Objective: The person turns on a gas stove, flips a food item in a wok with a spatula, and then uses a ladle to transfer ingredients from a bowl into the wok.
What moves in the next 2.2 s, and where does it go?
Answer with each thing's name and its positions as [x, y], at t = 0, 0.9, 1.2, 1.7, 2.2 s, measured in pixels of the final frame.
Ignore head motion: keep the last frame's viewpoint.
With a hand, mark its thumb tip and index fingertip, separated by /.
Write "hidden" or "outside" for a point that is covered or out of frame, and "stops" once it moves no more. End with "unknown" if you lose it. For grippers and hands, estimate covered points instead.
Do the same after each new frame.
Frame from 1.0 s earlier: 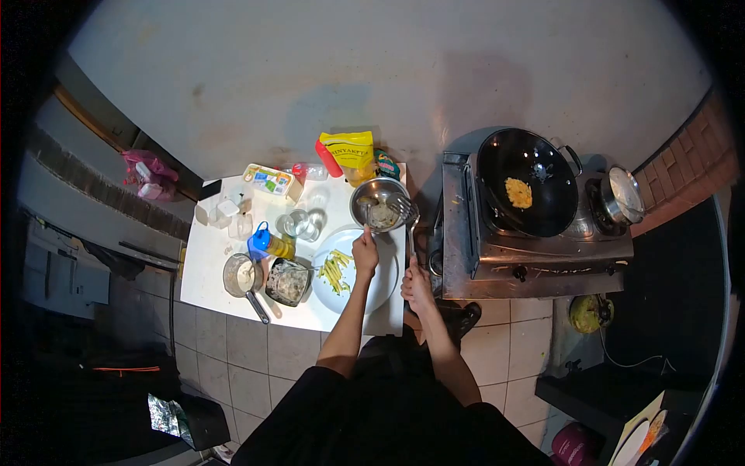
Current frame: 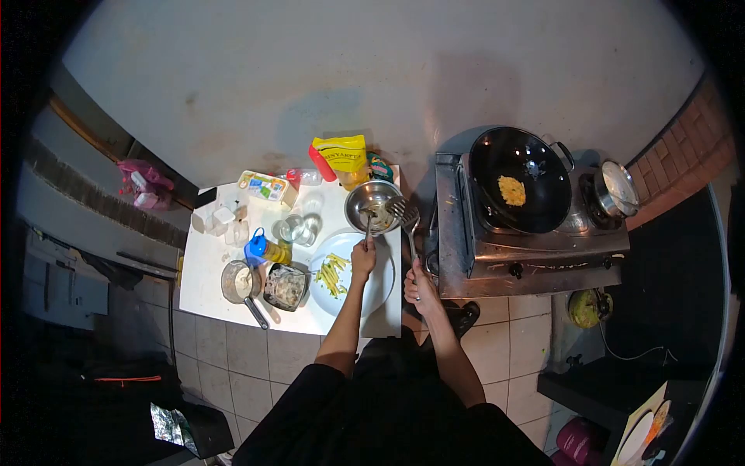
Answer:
slotted metal spatula: [411, 234] [555, 212] [568, 198] [568, 181] [562, 180]
small metal ladle: [369, 226] [371, 222] [372, 223] [394, 222] [394, 222]
left hand: [369, 233]/[371, 246] [363, 237]/[355, 234] [360, 232]/[346, 226] [469, 193]/[459, 184] [475, 192]/[463, 186]
right hand: [417, 255]/[414, 276] [554, 252]/[555, 245] [576, 223]/[578, 219] [578, 194]/[578, 189] [581, 187]/[576, 184]

